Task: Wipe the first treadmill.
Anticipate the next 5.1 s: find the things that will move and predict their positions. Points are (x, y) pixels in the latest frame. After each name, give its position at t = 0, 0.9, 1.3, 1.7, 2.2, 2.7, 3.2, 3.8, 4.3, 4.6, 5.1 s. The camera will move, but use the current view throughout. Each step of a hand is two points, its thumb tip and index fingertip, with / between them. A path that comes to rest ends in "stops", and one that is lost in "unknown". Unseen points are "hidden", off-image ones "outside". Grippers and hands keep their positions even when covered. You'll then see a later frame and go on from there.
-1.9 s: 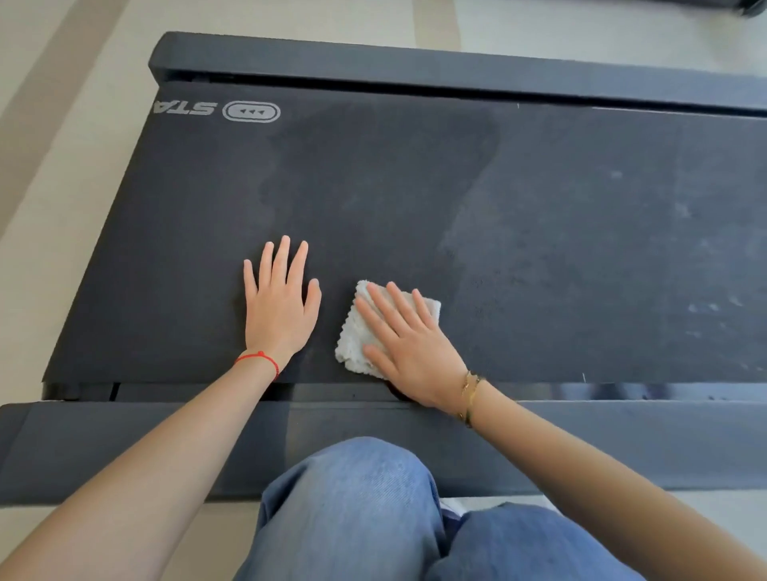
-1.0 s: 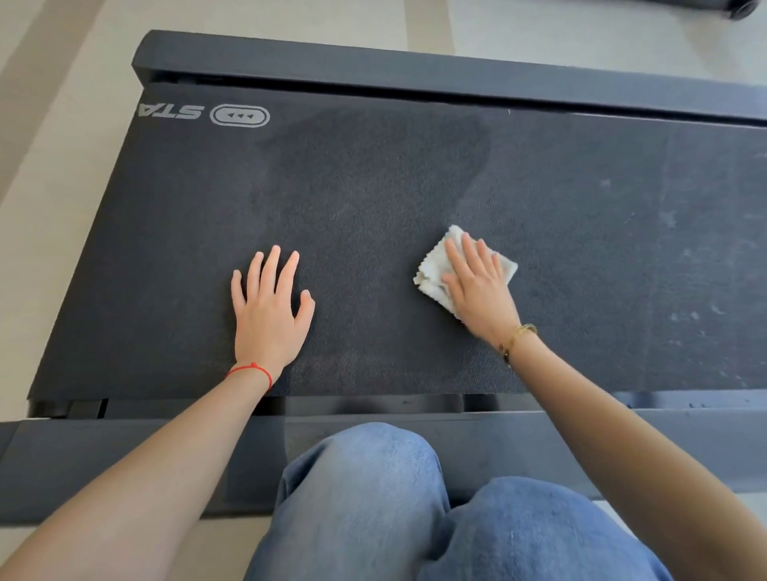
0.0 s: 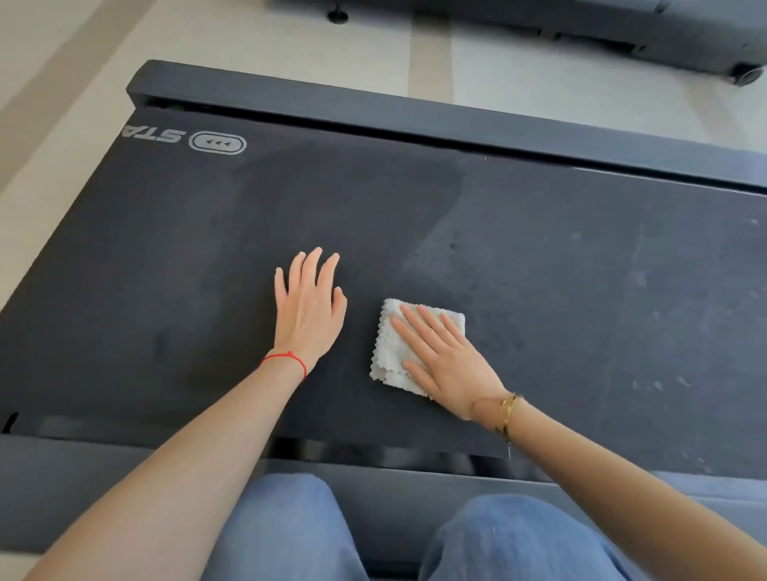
folded white cleaning cloth: (417, 347) (465, 210) (465, 203) (397, 184) (462, 211) (473, 263) (479, 321) (504, 315) (539, 259) (516, 203) (541, 179)
left hand: (334, 289)/(329, 257) (348, 295)/(340, 264) (351, 294)/(339, 264) (350, 296)/(340, 265) (352, 295)/(340, 264) (349, 297)/(341, 264) (349, 295)/(340, 263) (385, 288)/(388, 261) (440, 267)/(437, 238) stops
right hand: (409, 359)/(401, 317) (447, 214)/(456, 188) (456, 204)/(459, 181) (387, 190)/(384, 164) (453, 219)/(452, 193) (466, 270)/(462, 240) (476, 331)/(464, 296) (497, 322)/(491, 286) (533, 265)/(533, 237) (503, 206)/(508, 184) (527, 176)/(533, 159)

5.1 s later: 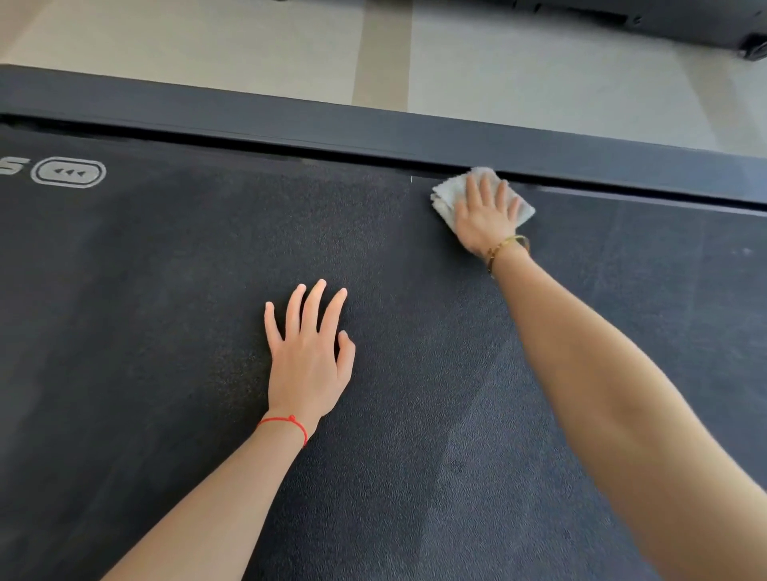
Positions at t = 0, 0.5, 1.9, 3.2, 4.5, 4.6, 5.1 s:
folded white cleaning cloth: (482, 202) (500, 210) (509, 390) (534, 451) (558, 230) (530, 225) (520, 201)
left hand: (338, 332)/(336, 294) (337, 332)/(335, 294) (319, 383)/(323, 342) (340, 383)/(324, 348) (443, 364)/(416, 325) stops
right hand: (461, 201)/(474, 177) (485, 211)/(495, 184) (493, 399)/(499, 354) (523, 461)/(528, 410) (545, 232)/(548, 203) (514, 231)/(515, 201) (505, 206)/(508, 178)

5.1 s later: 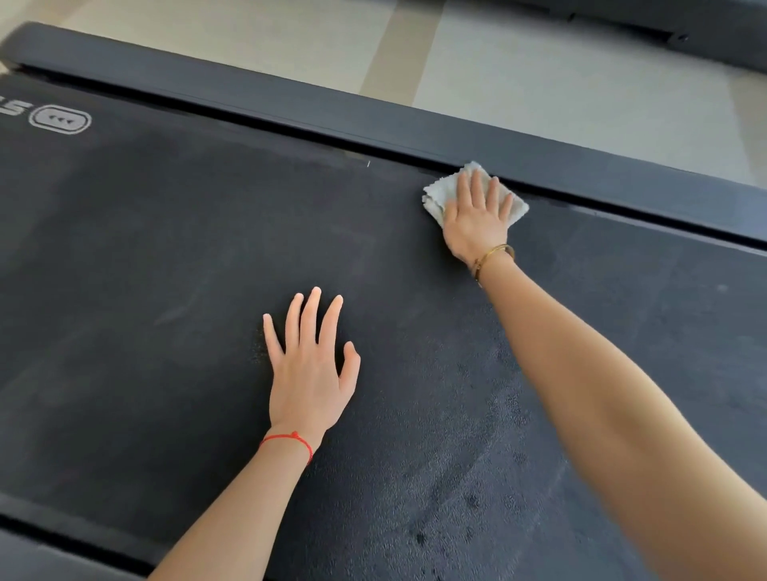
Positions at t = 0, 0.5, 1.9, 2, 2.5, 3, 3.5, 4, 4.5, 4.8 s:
folded white cleaning cloth: (475, 199) (552, 223) (555, 254) (514, 270) (576, 251) (474, 364) (537, 231) (508, 317) (469, 531) (423, 535)
left hand: (343, 343)/(332, 301) (343, 343)/(331, 302) (344, 345)/(331, 304) (345, 345)/(332, 304) (345, 346)/(338, 305) (344, 346)/(339, 305) (343, 344)/(338, 304) (340, 344)/(337, 307) (345, 368)/(352, 333) (331, 402)/(342, 361)
right hand: (455, 201)/(467, 174) (534, 222)/(547, 195) (534, 256)/(544, 226) (497, 280)/(505, 243) (560, 254)/(569, 223) (464, 381)/(451, 337) (518, 237)/(525, 205) (490, 327)/(486, 288) (463, 544)/(452, 488) (402, 555)/(398, 491)

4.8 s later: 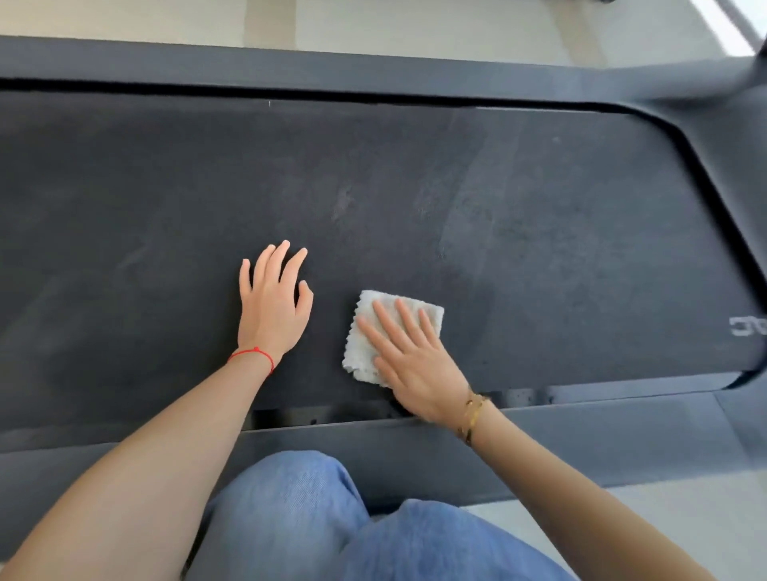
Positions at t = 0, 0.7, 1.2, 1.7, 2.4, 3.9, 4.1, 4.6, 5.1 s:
folded white cleaning cloth: (392, 338) (478, 359) (557, 359) (343, 376) (471, 298) (470, 179) (502, 125) (458, 137) (462, 197)
left hand: (297, 282)/(296, 251) (295, 283)/(295, 254) (295, 284)/(294, 253) (295, 285)/(295, 253) (303, 280)/(294, 257) (407, 242)/(402, 216) stops
right hand: (381, 356)/(366, 317) (462, 375)/(455, 331) (542, 368)/(541, 328) (338, 398)/(309, 364) (463, 306)/(458, 270) (466, 188)/(451, 163) (490, 127)/(490, 107) (453, 144)/(444, 120) (457, 213)/(440, 187)

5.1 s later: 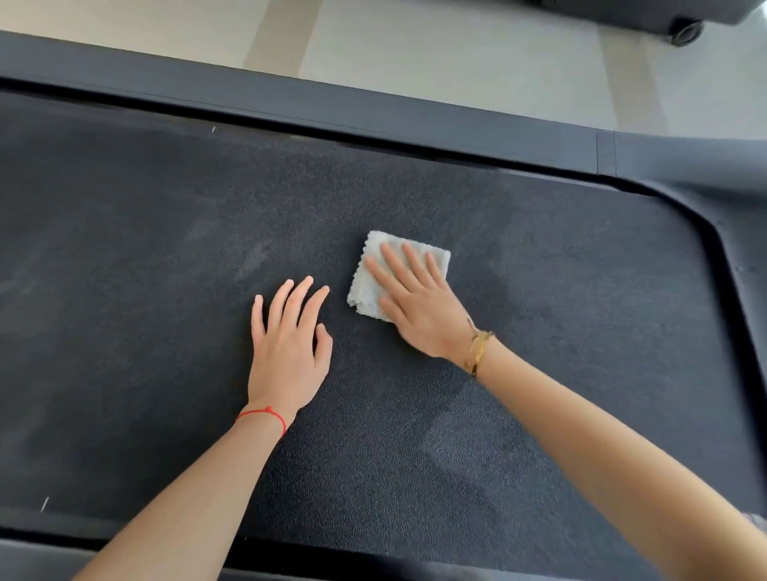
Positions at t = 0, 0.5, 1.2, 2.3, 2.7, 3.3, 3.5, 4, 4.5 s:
folded white cleaning cloth: (398, 277) (365, 248) (247, 282) (401, 198) (377, 299) (381, 328) (411, 258) (440, 309) (483, 297)
left hand: (316, 326)/(319, 290) (221, 335)/(204, 302) (200, 342)/(180, 309) (200, 340)/(182, 310) (202, 341)/(183, 312) (202, 340)/(183, 310) (202, 339)/(184, 310) (278, 320)/(281, 288) (367, 313)/(367, 278)
right hand: (386, 295)/(374, 259) (354, 261)/(346, 226) (239, 300)/(217, 267) (384, 209)/(387, 177) (374, 312)/(361, 274) (376, 342)/(362, 303) (395, 269)/(395, 234) (432, 323)/(425, 285) (474, 309)/(469, 270)

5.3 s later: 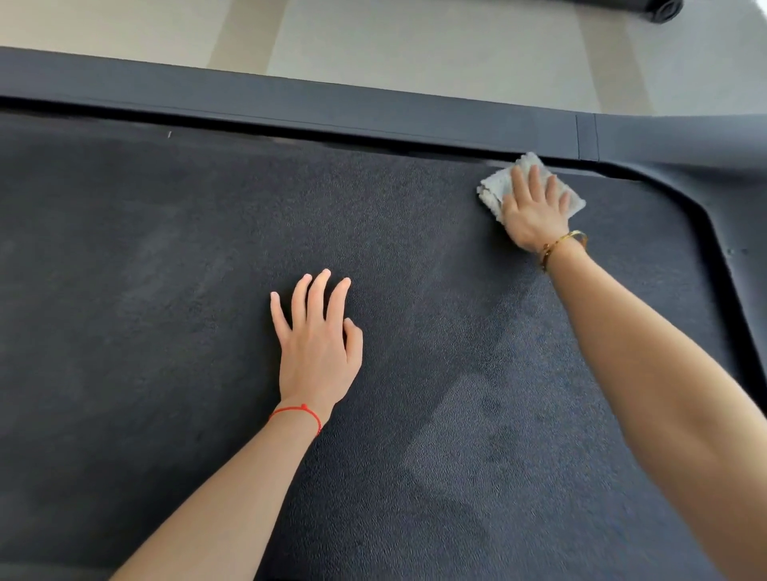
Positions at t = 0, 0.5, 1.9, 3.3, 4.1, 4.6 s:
folded white cleaning cloth: (530, 194) (507, 210) (491, 326) (478, 437) (553, 443) (527, 387)
left hand: (342, 321)/(340, 284) (343, 321)/(340, 284) (342, 321)/(340, 285) (341, 320)/(338, 285) (368, 331)/(376, 294) (428, 338)/(437, 298)
right hand: (510, 195)/(520, 169) (494, 218)/(495, 186) (473, 336)/(473, 293) (460, 458)/(455, 405) (542, 455)/(538, 404) (514, 409)/(500, 361)

